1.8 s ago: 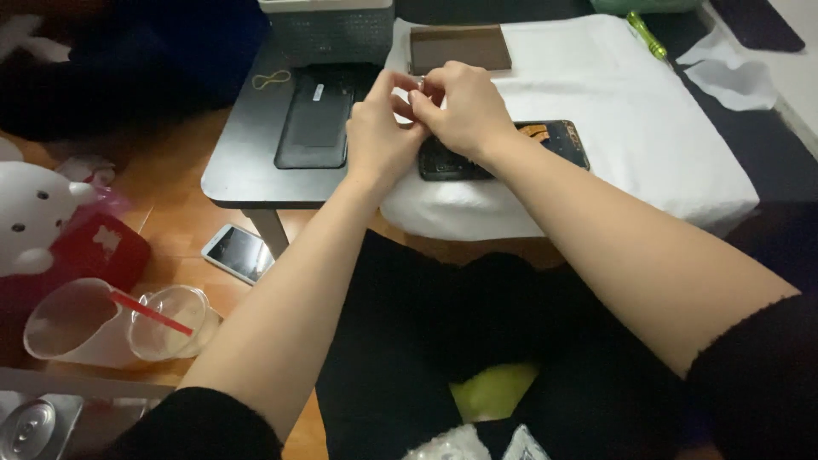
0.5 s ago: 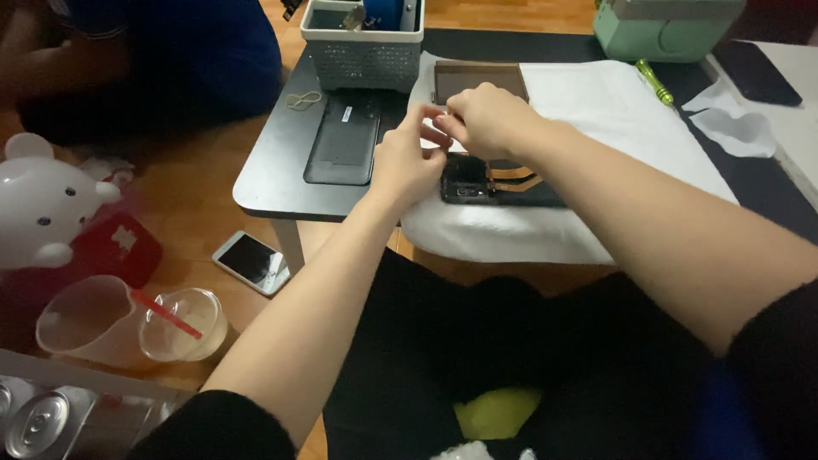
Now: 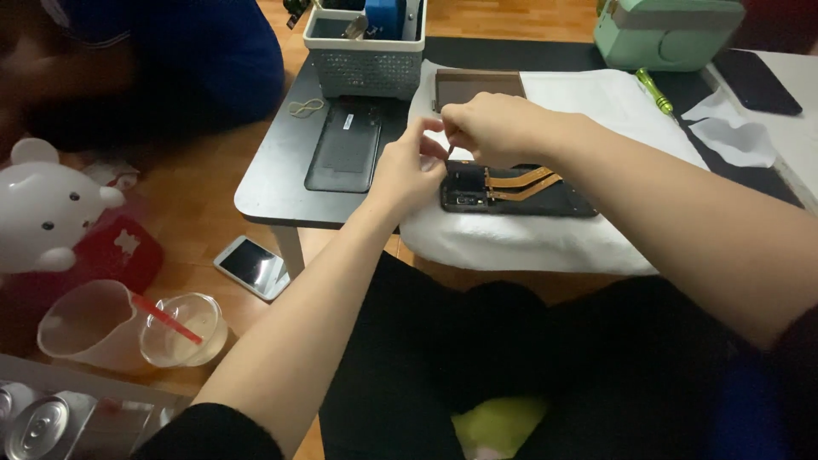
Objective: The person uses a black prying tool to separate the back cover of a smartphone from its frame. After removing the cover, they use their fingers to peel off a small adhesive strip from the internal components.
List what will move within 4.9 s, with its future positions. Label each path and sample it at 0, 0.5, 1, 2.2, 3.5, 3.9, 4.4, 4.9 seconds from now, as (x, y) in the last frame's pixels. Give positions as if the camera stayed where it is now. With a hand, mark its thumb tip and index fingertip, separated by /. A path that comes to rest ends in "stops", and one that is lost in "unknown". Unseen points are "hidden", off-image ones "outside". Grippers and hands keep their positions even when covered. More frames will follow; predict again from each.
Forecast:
thin metal screwdriver bit: (450, 149) (476, 146) (501, 142) (498, 154) (499, 153) (498, 154) (499, 152) (477, 143)
left hand: (441, 166)/(444, 128) (442, 167)/(451, 150) (446, 165)/(449, 163) (440, 102)/(442, 97) (443, 110)/(452, 102) (442, 111)/(451, 101) (433, 110)/(446, 94) (435, 145)/(451, 133)
right hand: (461, 138)/(456, 138) (465, 144)/(453, 148) (513, 141)/(504, 135) (510, 155)/(503, 152) (512, 154)/(504, 152) (512, 154)/(504, 151) (509, 154)/(502, 150) (476, 139)/(469, 135)

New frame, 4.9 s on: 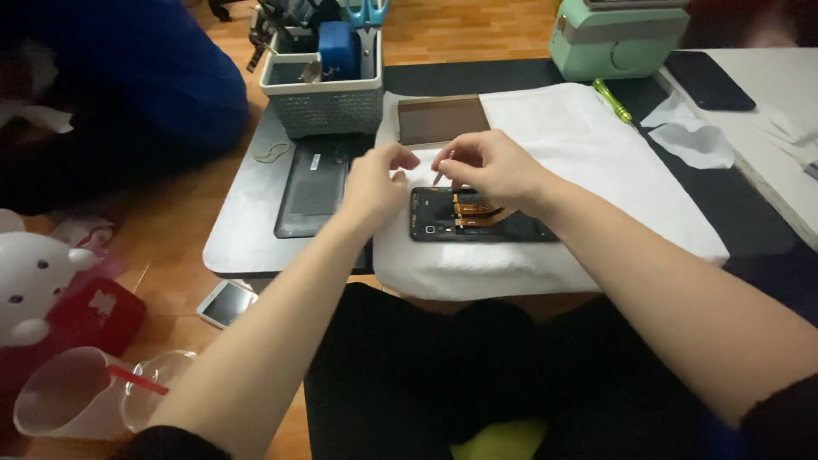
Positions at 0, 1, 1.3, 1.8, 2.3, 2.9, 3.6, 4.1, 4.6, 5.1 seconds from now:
thin metal screwdriver bit: (441, 172) (414, 172) (415, 164) (411, 168) (418, 166) (418, 166) (418, 166) (414, 167) (417, 162) (420, 157)
left hand: (401, 176)/(416, 163) (398, 194)/(412, 181) (410, 197)/(417, 185) (416, 194)/(412, 188) (421, 195)/(414, 191) (421, 194)/(417, 187) (425, 192)/(418, 184) (419, 189)/(418, 184) (425, 187)/(417, 180) (431, 185)/(418, 182)
right hand: (439, 169)/(433, 165) (409, 169)/(409, 179) (408, 168)/(409, 180) (400, 172)/(402, 171) (407, 167)/(421, 175) (418, 165)/(416, 178) (407, 166)/(421, 179) (410, 171)/(411, 182) (412, 161)/(424, 166) (419, 161)/(416, 168)

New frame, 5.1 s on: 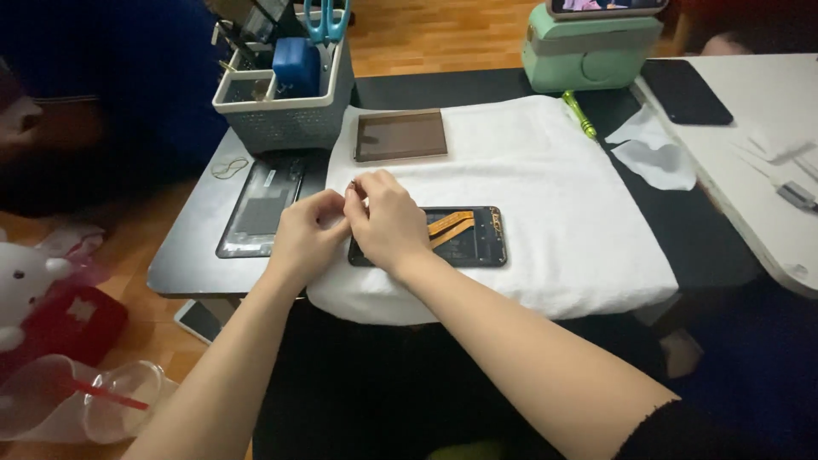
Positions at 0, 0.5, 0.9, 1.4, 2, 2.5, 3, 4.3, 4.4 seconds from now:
thin metal screwdriver bit: (353, 187) (343, 191) (347, 188) (338, 196) (345, 203) (342, 202) (347, 202) (348, 186) (345, 192)
left hand: (365, 215)/(356, 210) (356, 219)/(348, 215) (361, 213)/(353, 209) (343, 228)/(339, 227) (346, 228)/(338, 238) (338, 229)/(331, 238) (322, 235)/(319, 242) (343, 220)/(335, 227) (351, 219)/(342, 220)
right hand: (348, 192)/(352, 197) (338, 199)/(354, 200) (345, 197)/(352, 197) (333, 208)/(344, 208) (365, 231)/(346, 212) (366, 239)/(340, 210) (374, 250)/(342, 217) (340, 196)/(358, 202) (337, 201)/(353, 205)

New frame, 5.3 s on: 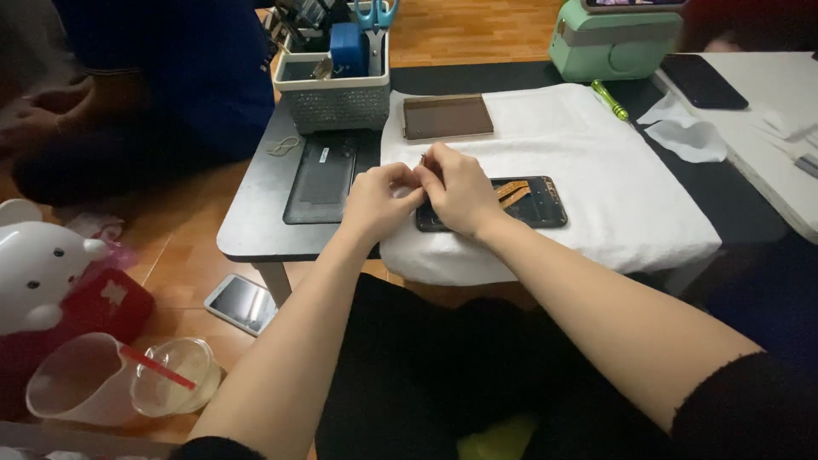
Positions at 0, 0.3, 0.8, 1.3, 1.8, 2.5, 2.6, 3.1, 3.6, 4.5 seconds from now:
left hand: (431, 191)/(421, 184) (433, 182)/(425, 178) (436, 185)/(427, 181) (434, 185)/(425, 181) (438, 176)/(431, 172) (433, 183)/(429, 179) stops
right hand: (414, 167)/(425, 173) (420, 164)/(423, 171) (416, 161)/(433, 159) (412, 160)/(428, 159) (421, 163)/(429, 168) (421, 156)/(432, 165) (420, 155)/(429, 166) (422, 156)/(426, 167) (418, 160)/(434, 162) (418, 156)/(433, 153)

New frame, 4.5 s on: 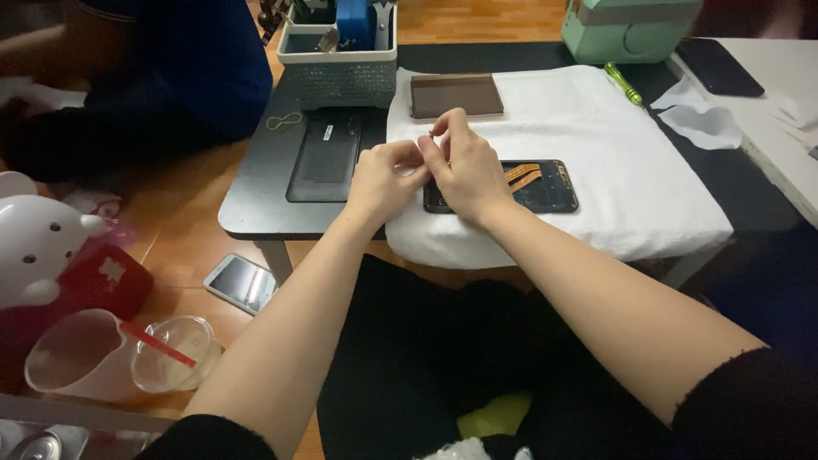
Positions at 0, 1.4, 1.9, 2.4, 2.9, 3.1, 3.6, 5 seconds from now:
thin metal screwdriver bit: (432, 135) (438, 137) (438, 137) (439, 137) (438, 138) (438, 138) (438, 138) (437, 158)
left hand: (439, 165)/(430, 163) (438, 166)/(432, 162) (437, 168)/(431, 165) (438, 163)/(437, 156) (435, 169)/(431, 160) (443, 161)/(434, 159) (436, 169)/(432, 162) (418, 167)/(432, 154)
right hand: (422, 137)/(437, 135) (430, 136)/(437, 147) (423, 139)/(441, 144) (433, 146)/(434, 149) (425, 141)/(436, 153) (429, 141)/(435, 154) (423, 141)/(438, 144) (431, 132)/(439, 153)

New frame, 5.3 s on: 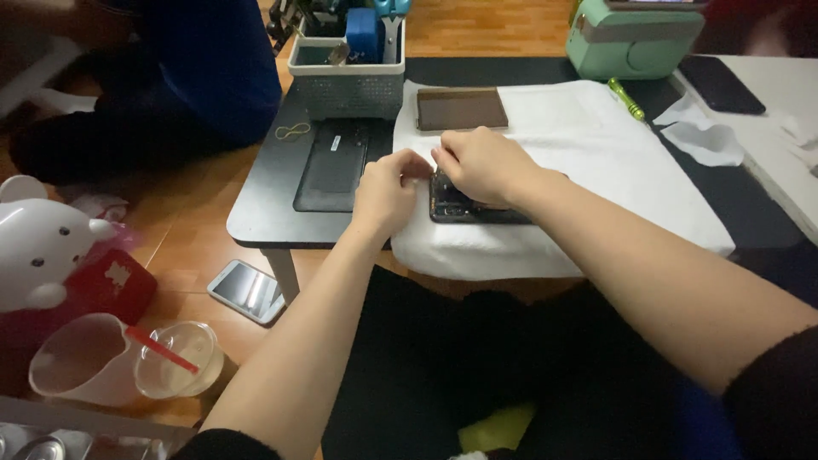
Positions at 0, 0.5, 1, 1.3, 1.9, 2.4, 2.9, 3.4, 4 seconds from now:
thin metal screwdriver bit: hidden hidden hidden hidden (453, 167) (502, 163) (501, 167) stops
left hand: (408, 181)/(431, 167) (421, 183)/(430, 177) (421, 182)/(432, 179) (422, 183)/(430, 179) (438, 186)/(435, 181) (435, 181)/(432, 181) (434, 179)/(427, 177) (433, 181)/(429, 180) (428, 169)/(425, 179)
right hand: (436, 148)/(454, 169) (435, 156)/(441, 166) (433, 163)/(448, 168) (433, 163)/(457, 168) (463, 171)/(460, 163) (511, 165)/(508, 162) stops

